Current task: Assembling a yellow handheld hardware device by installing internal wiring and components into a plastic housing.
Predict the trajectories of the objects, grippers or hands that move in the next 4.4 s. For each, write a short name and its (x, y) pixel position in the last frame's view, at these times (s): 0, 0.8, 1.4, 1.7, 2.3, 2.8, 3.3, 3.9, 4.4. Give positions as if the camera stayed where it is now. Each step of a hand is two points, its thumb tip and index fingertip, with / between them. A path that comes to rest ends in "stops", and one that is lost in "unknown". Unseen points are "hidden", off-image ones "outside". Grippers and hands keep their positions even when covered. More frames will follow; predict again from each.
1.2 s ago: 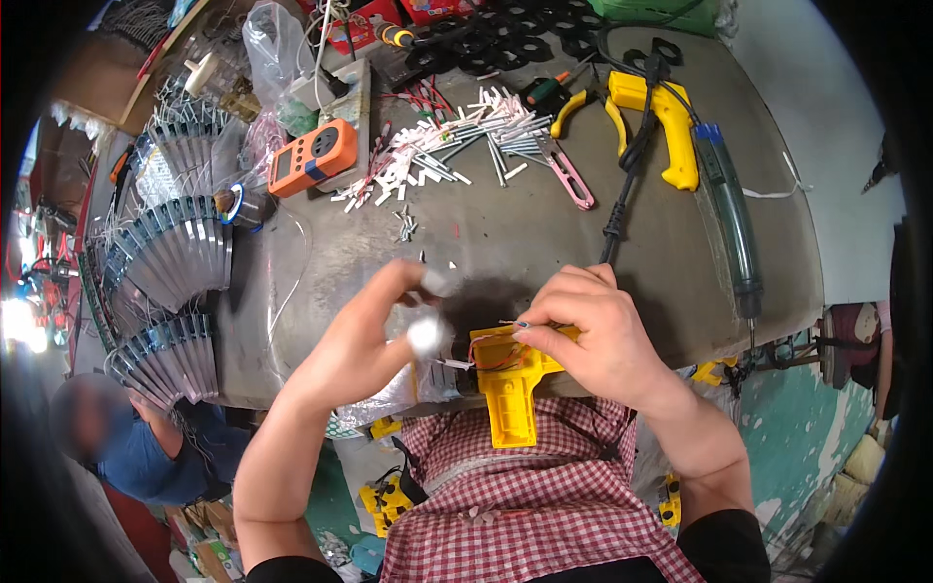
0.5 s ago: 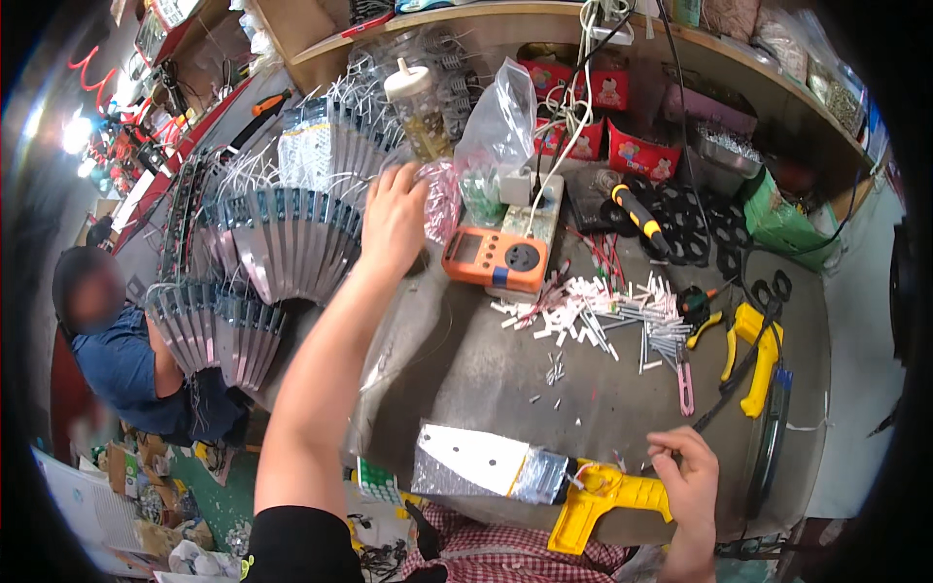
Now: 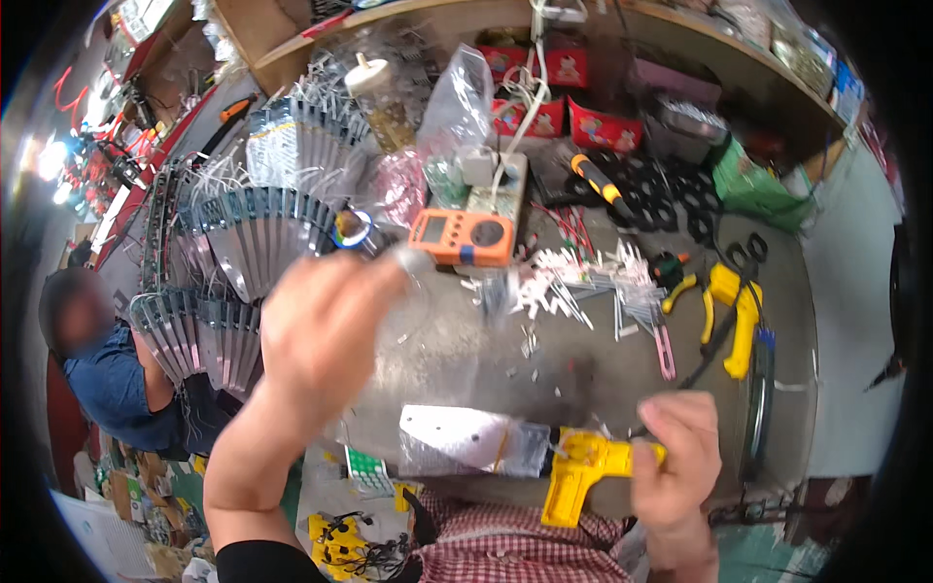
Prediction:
yellow plastic housing with metal plate: (580, 458) (580, 458) (580, 458) (580, 458) (580, 458) (580, 458) (580, 458) (576, 441) (575, 413)
thin white cable tie: hidden hidden (618, 500) (599, 476) (585, 467) (587, 468) (568, 468) hidden hidden
left hand: (369, 302)/(396, 267) (482, 526)/(521, 505) (498, 469)/(508, 416) (499, 479)/(508, 422) (499, 477)/(504, 420) (498, 477)/(495, 413) (495, 477)/(489, 412) (516, 473)/(533, 411) (524, 454)/(534, 393)
right hand: (613, 450)/(626, 423) (593, 553)/(565, 533) (647, 519)/(639, 502) (633, 497)/(624, 480) (622, 489)/(615, 476) (628, 488)/(618, 473) (597, 493)/(591, 473) (569, 487)/(569, 455) (566, 463)/(566, 428)

